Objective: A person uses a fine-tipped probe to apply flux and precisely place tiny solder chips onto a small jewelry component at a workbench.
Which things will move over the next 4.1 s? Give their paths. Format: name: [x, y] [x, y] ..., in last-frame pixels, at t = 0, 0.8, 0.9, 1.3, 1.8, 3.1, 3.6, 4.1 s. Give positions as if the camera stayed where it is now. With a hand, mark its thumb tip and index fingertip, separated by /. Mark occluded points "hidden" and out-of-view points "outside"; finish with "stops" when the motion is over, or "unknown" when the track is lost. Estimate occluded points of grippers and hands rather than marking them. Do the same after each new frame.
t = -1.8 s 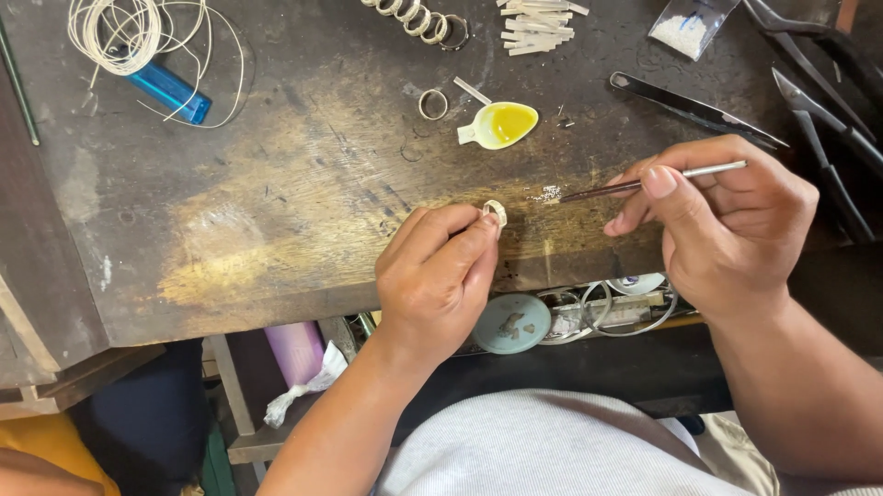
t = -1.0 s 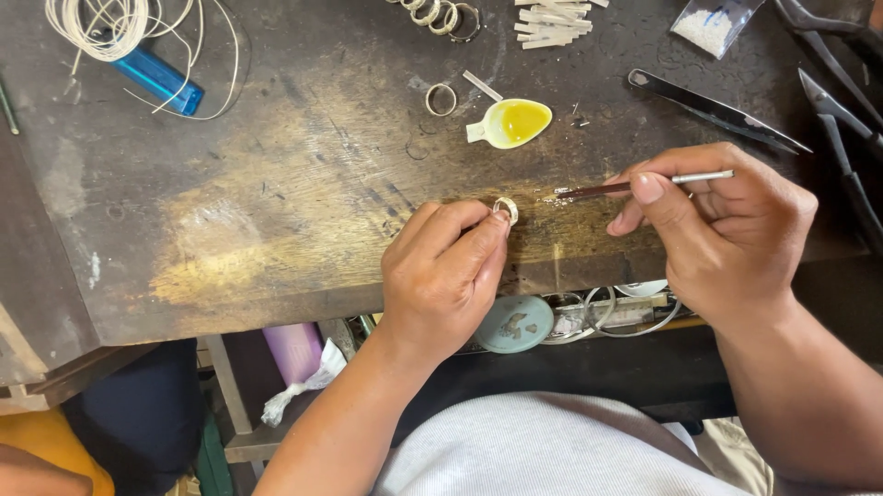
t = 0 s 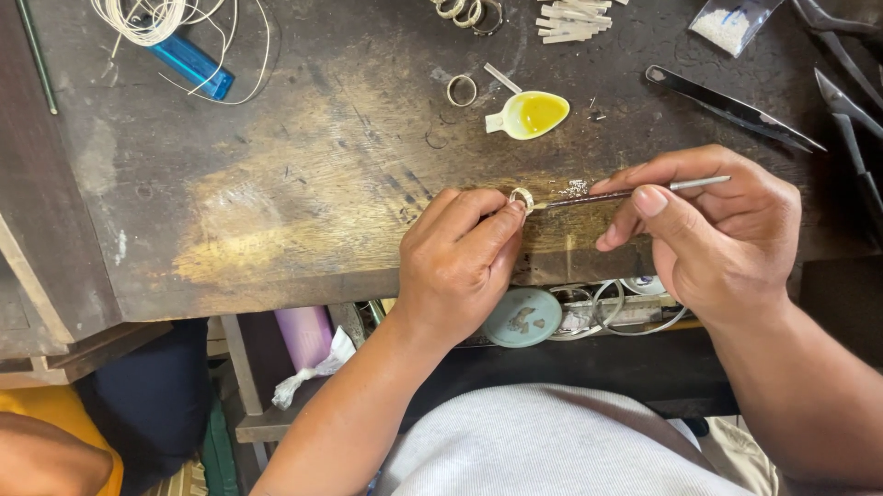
small silver ring: [521, 201] [520, 200] [521, 200] [520, 200] [520, 201] [492, 193] [497, 191] [504, 193]
fine-tipped brush with brown and silver handle: [631, 193] [630, 193] [629, 193] [630, 193] [648, 189] [631, 76] [641, 77] [634, 183]
left hand: [516, 208]/[520, 212] [517, 207]/[520, 214] [517, 209]/[521, 212] [519, 207]/[519, 214] [518, 209]/[520, 214] [482, 191]/[485, 191] [487, 189]/[490, 199] [495, 192]/[490, 212]
right hand: [636, 192]/[630, 181] [641, 191]/[631, 186] [639, 191]/[629, 186] [640, 191]/[630, 183] [663, 182]/[651, 182] [635, 60]/[627, 76] [651, 56]/[645, 72] [659, 177]/[649, 181]

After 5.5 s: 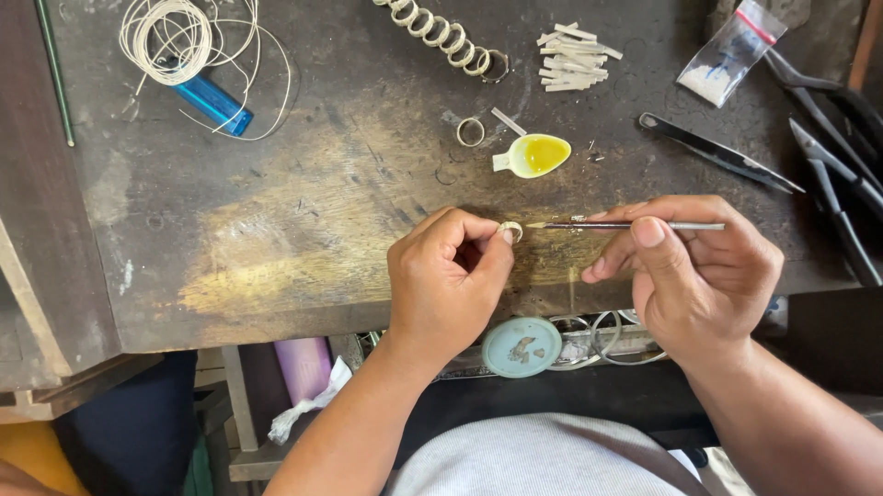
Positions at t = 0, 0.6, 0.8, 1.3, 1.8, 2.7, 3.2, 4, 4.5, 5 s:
small silver ring: [510, 231] [509, 231] [509, 232] [508, 230] [513, 231] [513, 231] [516, 231] [519, 247] stops
fine-tipped brush with brown and silver handle: [625, 226] [630, 124] [628, 125] [668, 159] [620, 221] [613, 223] [663, 211] [645, 205] [651, 207] [618, 230]
left hand: [499, 231]/[496, 253] [499, 232]/[496, 248] [499, 232]/[496, 248] [499, 230]/[492, 249] [504, 229]/[494, 251] [504, 230]/[494, 253] [507, 227]/[507, 240] [507, 240]/[519, 229] [506, 242]/[517, 237] [507, 243]/[515, 238]
right hand: [643, 221]/[632, 219] [638, 109]/[637, 119] [638, 109]/[636, 120] [682, 146]/[675, 148] [636, 220]/[628, 216] [622, 218]/[618, 220] [679, 200]/[669, 204] [641, 194]/[639, 198] [654, 197]/[646, 201] [629, 234]/[617, 222]

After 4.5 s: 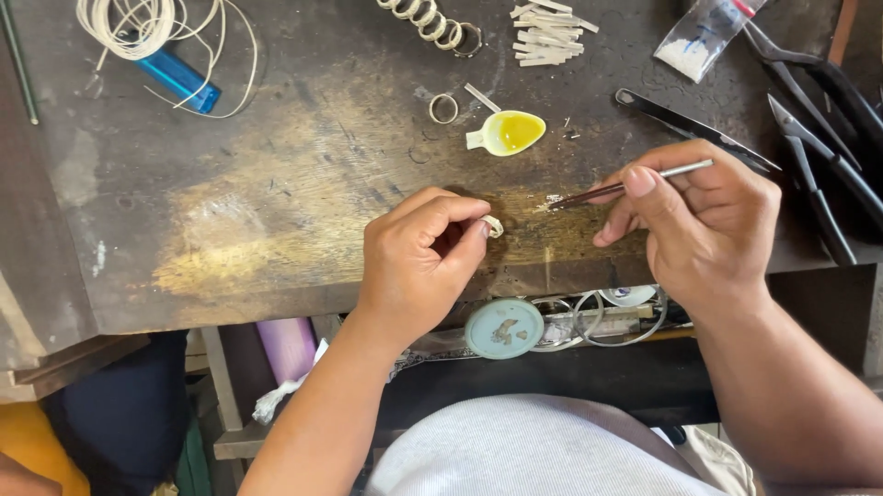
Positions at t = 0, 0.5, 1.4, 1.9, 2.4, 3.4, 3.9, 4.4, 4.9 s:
fine-tipped brush with brown and silver handle: [624, 185] [590, 208] stops
right hand: [625, 173]/[619, 178] [599, 211]/[590, 200] [597, 210]/[593, 203] [598, 212]/[591, 201] [602, 209]/[598, 205] [603, 207]/[599, 207] [610, 209]/[605, 202] [601, 222]/[599, 205] [601, 220]/[602, 203]

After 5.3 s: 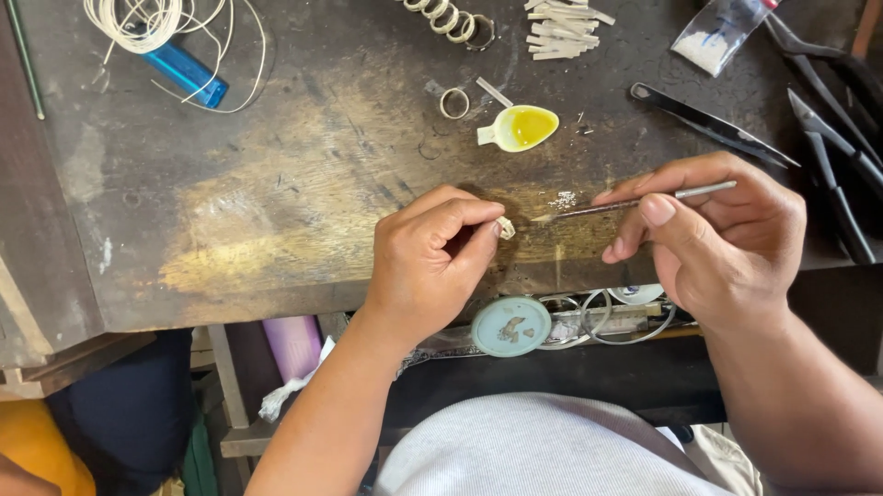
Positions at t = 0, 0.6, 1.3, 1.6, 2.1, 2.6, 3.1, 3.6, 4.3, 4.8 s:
fine-tipped brush with brown and silver handle: [633, 201] [633, 172] [641, 194] [609, 207] stops
right hand: [646, 202]/[643, 195] [640, 166]/[639, 168] [654, 184]/[651, 188] [625, 211]/[622, 196] [617, 212]/[612, 197] [619, 216]/[617, 197] [614, 215]/[614, 201] [626, 201]/[625, 201] stops

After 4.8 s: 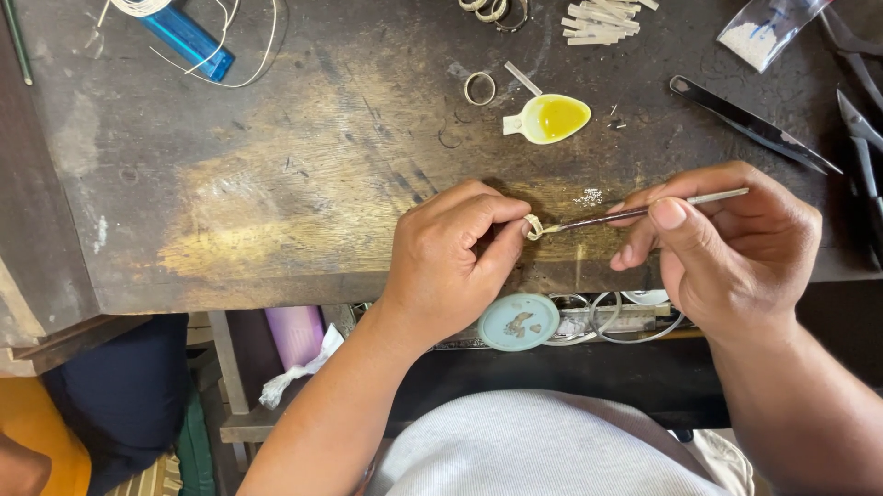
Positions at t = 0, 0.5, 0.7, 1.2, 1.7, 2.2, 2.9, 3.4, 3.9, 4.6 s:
small silver ring: [533, 226] [521, 222] [505, 213] [509, 213] [515, 208] [509, 219] [507, 198] [504, 195] [509, 198] [489, 197]
fine-tipped brush with brown and silver handle: [644, 209] [665, 201] [662, 204] [658, 213] [653, 212] [651, 212] [711, 226] [622, 273] [633, 280] [642, 275]
left hand: [520, 217]/[528, 214] [515, 215]/[523, 209] [503, 212]/[506, 202] [511, 212]/[511, 201] [507, 215]/[504, 211] [513, 236]/[505, 236] [503, 212]/[506, 216] [500, 208]/[493, 204] [499, 207]/[497, 204] [480, 202]/[483, 206]
right hand: [661, 209]/[657, 204] [684, 191]/[680, 195] [683, 195]/[676, 198] [680, 201]/[672, 208] [676, 203]/[669, 206] [674, 201]/[667, 207] [718, 232]/[718, 219] [639, 299]/[609, 295] [649, 306]/[621, 320] [659, 305]/[635, 316]

